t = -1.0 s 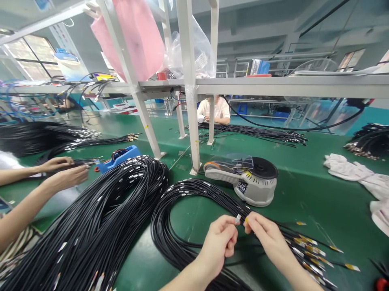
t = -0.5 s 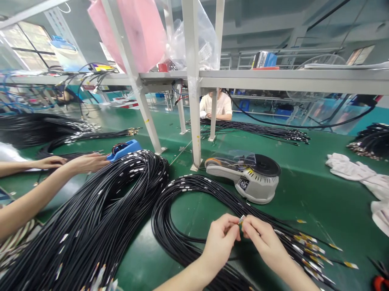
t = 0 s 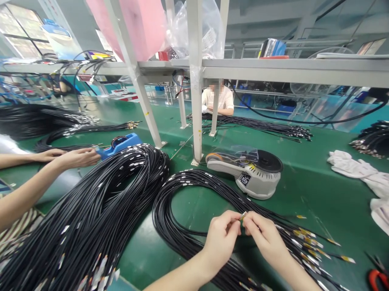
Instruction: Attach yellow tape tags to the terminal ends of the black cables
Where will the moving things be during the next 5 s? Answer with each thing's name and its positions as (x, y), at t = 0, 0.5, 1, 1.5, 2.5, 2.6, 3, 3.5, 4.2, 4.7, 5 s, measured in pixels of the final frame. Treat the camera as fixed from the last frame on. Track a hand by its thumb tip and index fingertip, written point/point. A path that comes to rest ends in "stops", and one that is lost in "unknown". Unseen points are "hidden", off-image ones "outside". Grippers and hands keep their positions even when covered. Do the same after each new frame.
black cable with metal terminal: (241, 219) (239, 220) (231, 211) (239, 215) (245, 230) (243, 231) (256, 244) hidden hidden hidden hidden
black cable with metal terminal: hidden hidden hidden hidden hidden hidden hidden hidden (280, 255) (252, 222) (251, 222)
yellow tape tag: (242, 220) (241, 218) (234, 210) (240, 215) (245, 229) (243, 230) (259, 243) hidden hidden hidden hidden
yellow tape tag: hidden hidden hidden hidden hidden hidden hidden (255, 169) (319, 257) (264, 226) (257, 219)
left hand: (238, 222)/(245, 222) (243, 221)/(240, 224) (229, 206)/(229, 212) (242, 220)/(234, 218) (247, 231)/(244, 247) (246, 231)/(242, 248) (249, 245)/(253, 245) outside (283, 264)/(284, 271) (258, 229)/(252, 226) (255, 227)/(251, 225)
right hand: (245, 218)/(246, 232) (243, 220)/(247, 235) (245, 212)/(240, 214) (243, 214)/(242, 221) (246, 225)/(249, 235) (246, 226)/(248, 238) (257, 179)/(255, 180) (250, 169)/(249, 175) (323, 260)/(313, 271) (263, 229)/(269, 247) (256, 223)/(260, 242)

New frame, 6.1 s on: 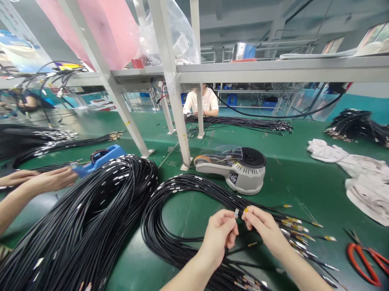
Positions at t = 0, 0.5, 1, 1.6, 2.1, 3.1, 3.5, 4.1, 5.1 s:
black cable with metal terminal: (235, 217) (237, 222) (238, 222) (227, 216) (234, 219) (243, 230) (243, 227) (239, 222) hidden
yellow tape tag: (247, 210) (240, 218) (240, 219) (230, 217) (236, 218) (244, 229) (244, 226) (240, 219) hidden
left hand: (239, 217)/(236, 217) (240, 224)/(240, 223) (239, 224)/(242, 224) (227, 210)/(227, 222) (236, 221)/(232, 218) (244, 228)/(248, 241) (247, 228)/(243, 233) (240, 223)/(240, 229) outside/(261, 274)
right hand: (243, 213)/(243, 221) (238, 219)/(243, 235) (240, 220)/(244, 236) (238, 222)/(238, 233) (239, 217)/(240, 221) (246, 227)/(237, 213) (242, 218)/(247, 227) (245, 214)/(240, 215) (234, 159)/(235, 164)

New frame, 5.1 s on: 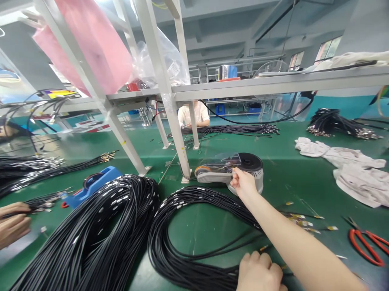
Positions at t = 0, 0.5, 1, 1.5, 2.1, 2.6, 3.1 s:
black cable with metal terminal: hidden hidden (284, 250) (276, 227) (269, 221) (252, 209) (251, 212)
yellow tape tag: (233, 170) (273, 204) (302, 241) (281, 209) (274, 198) (262, 201) (258, 197)
left hand: outside/(278, 278) (275, 278)/(276, 283) (289, 269)/(291, 269) (272, 233)/(277, 236) (249, 207)/(250, 220) (258, 213)/(254, 215) (253, 212)/(250, 217)
right hand: (233, 165)/(235, 170) (273, 205)/(276, 216) (303, 252)/(302, 248) (279, 217)/(280, 216) (270, 211)/(272, 205) (263, 199)/(266, 211) (255, 207)/(255, 203)

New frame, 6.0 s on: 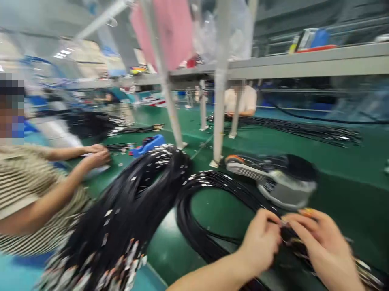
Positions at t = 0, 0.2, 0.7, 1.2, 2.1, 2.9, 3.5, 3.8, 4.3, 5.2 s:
black cable with metal terminal: (282, 222) (277, 218) (284, 225) (288, 229) (284, 234) (287, 235) (279, 232) (281, 229) (286, 228) (292, 237)
yellow tape tag: (308, 211) (294, 224) (290, 223) (307, 217) (303, 223) (305, 223) (293, 229) (299, 226) (307, 215) (306, 221)
left hand: (284, 223)/(283, 225) (279, 219)/(277, 221) (286, 225)/(284, 229) (289, 228)/(286, 230) (282, 236)/(281, 238) (284, 240)/(284, 242) (281, 237)/(277, 242) (283, 233)/(278, 239) (287, 231)/(284, 232) (289, 234)/(286, 245)
right hand: (297, 224)/(299, 216) (295, 225)/(295, 237) (287, 226)/(293, 245) (296, 224)/(301, 221) (291, 232)/(297, 230) (294, 233)/(300, 228) (287, 235)/(287, 232) (289, 230)/(295, 229) (296, 224)/(303, 221) (294, 231)/(300, 226)

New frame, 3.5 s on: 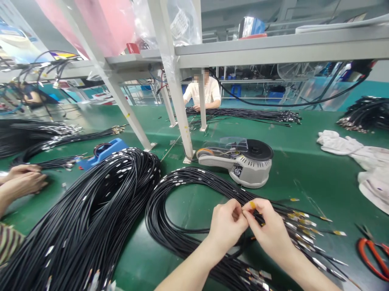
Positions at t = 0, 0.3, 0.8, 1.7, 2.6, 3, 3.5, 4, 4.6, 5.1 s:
red-handled pliers: (373, 251) (373, 251) (373, 251) (373, 251) (373, 249) (284, 245) (282, 246) stops
black cable with metal terminal: (243, 211) (244, 208) (247, 206) (251, 213) (256, 215) stops
yellow tape tag: (253, 205) (256, 201) (261, 190) (261, 196) (378, 222) (276, 207) hidden hidden hidden hidden
left hand: (245, 215)/(242, 220) (245, 211)/(242, 217) (248, 208)/(246, 209) (250, 210)/(248, 220) (261, 218)/(256, 217) (261, 219)/(254, 218) (261, 218)/(254, 219) (257, 214)/(253, 217) (258, 213)/(255, 219) (260, 215)/(256, 220)
right hand: (249, 211)/(248, 209) (249, 207)/(253, 205) (254, 200)/(259, 196) (252, 207)/(256, 202) (362, 244)/(371, 218) (279, 238)/(274, 205) (277, 235)/(276, 202) (271, 235)/(275, 201) stops

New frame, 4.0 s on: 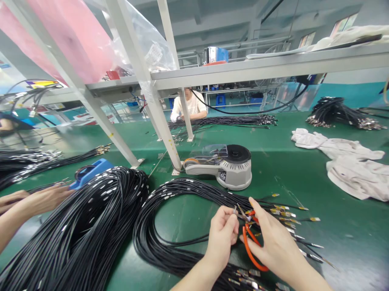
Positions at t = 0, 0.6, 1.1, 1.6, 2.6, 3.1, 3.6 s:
red-handled pliers: (253, 237) (252, 233) (252, 236) (251, 234) (306, 230) (334, 228) (334, 228)
black cable with metal terminal: (235, 211) (235, 211) (236, 211) (235, 210) (229, 208) (231, 208) (227, 211)
left hand: (237, 212)/(235, 216) (237, 211)/(236, 217) (239, 213)/(237, 218) (238, 212)/(236, 219) (231, 210)/(231, 210) (231, 209)/(230, 212) (228, 214)/(227, 215)

